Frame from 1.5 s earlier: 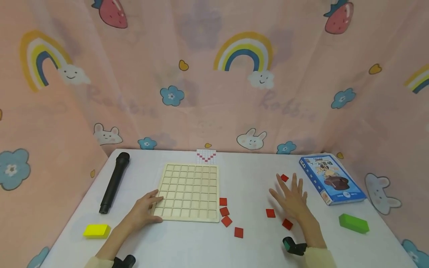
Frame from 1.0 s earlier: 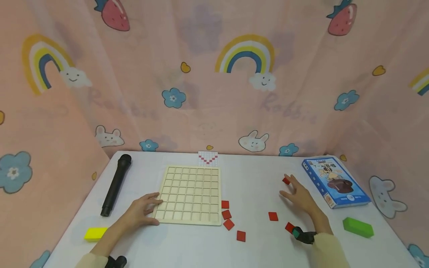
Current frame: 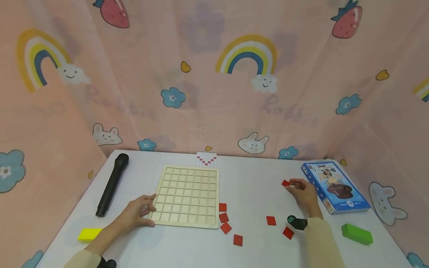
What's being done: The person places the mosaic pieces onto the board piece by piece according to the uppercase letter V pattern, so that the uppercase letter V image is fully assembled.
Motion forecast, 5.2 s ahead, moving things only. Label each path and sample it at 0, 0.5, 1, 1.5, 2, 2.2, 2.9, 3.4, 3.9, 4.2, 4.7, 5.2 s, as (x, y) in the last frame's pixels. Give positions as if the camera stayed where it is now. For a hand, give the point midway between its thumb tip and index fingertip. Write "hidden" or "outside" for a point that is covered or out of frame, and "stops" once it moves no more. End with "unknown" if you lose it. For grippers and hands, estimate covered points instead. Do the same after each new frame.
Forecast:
red square mosaic tile: (286, 183) (289, 183) (288, 184) (284, 187) (273, 194) (265, 198) (239, 202) (219, 206) (200, 208) (191, 208) (186, 208) (185, 209)
right hand: (294, 182) (297, 181) (297, 183) (294, 185) (282, 191) (274, 194) (248, 198) (228, 203) (209, 206) (199, 206) (196, 205) (195, 205)

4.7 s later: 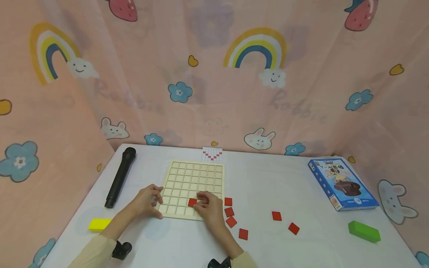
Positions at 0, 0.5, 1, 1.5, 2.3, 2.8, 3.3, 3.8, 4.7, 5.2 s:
red square mosaic tile: (294, 229) (294, 229) (294, 229) (294, 229) (294, 229) (295, 227) (296, 226) (296, 224) (271, 212) (251, 201)
right hand: (201, 200) (201, 200) (223, 200) (281, 208) (302, 227) (304, 227) (306, 226) (306, 223) (281, 210) (260, 199)

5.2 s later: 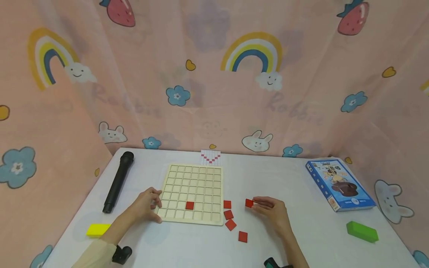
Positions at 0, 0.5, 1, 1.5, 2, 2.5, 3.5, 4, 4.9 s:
red square mosaic tile: (249, 203) (224, 196) (200, 196) (188, 197) (185, 197) stops
red square mosaic tile: (243, 237) (243, 237) (243, 237) (243, 237) (243, 237) (243, 237) (243, 237) (244, 235) (247, 228)
right hand: (259, 201) (233, 194) (208, 194) (197, 195) (192, 194) (194, 194) (248, 231) (253, 233) (256, 224)

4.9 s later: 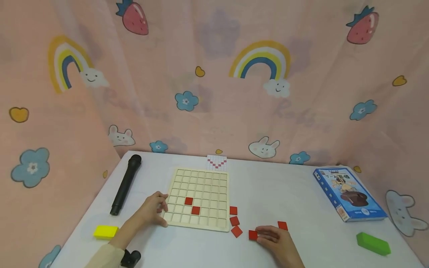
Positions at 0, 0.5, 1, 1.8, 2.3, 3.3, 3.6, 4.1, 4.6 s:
red square mosaic tile: (253, 235) (249, 223) (231, 206) (205, 193) (194, 192) (183, 193) stops
right hand: (262, 231) (259, 220) (241, 204) (213, 191) (202, 190) (193, 190) (194, 189) (224, 192) (265, 204)

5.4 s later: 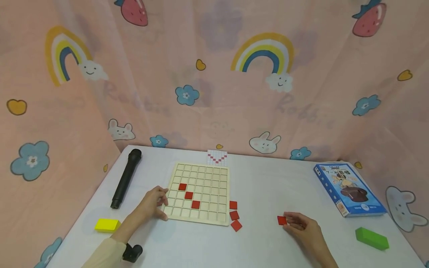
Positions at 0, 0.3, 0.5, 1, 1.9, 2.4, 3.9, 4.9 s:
red square mosaic tile: (282, 220) (282, 220) (282, 220) (284, 215) (271, 209) (261, 205) (238, 190) (208, 180)
right hand: (290, 218) (290, 219) (291, 219) (292, 214) (279, 207) (270, 202) (247, 188) (215, 178)

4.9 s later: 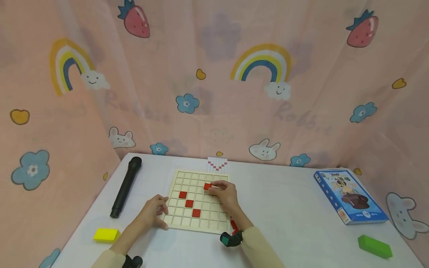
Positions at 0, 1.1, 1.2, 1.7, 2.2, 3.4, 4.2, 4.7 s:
red square mosaic tile: (208, 187) (190, 186) (188, 186) (185, 187) (182, 187) (179, 187) stops
right hand: (215, 185) (198, 185) (197, 185) (193, 185) (190, 185) (189, 184) (202, 183) (234, 194)

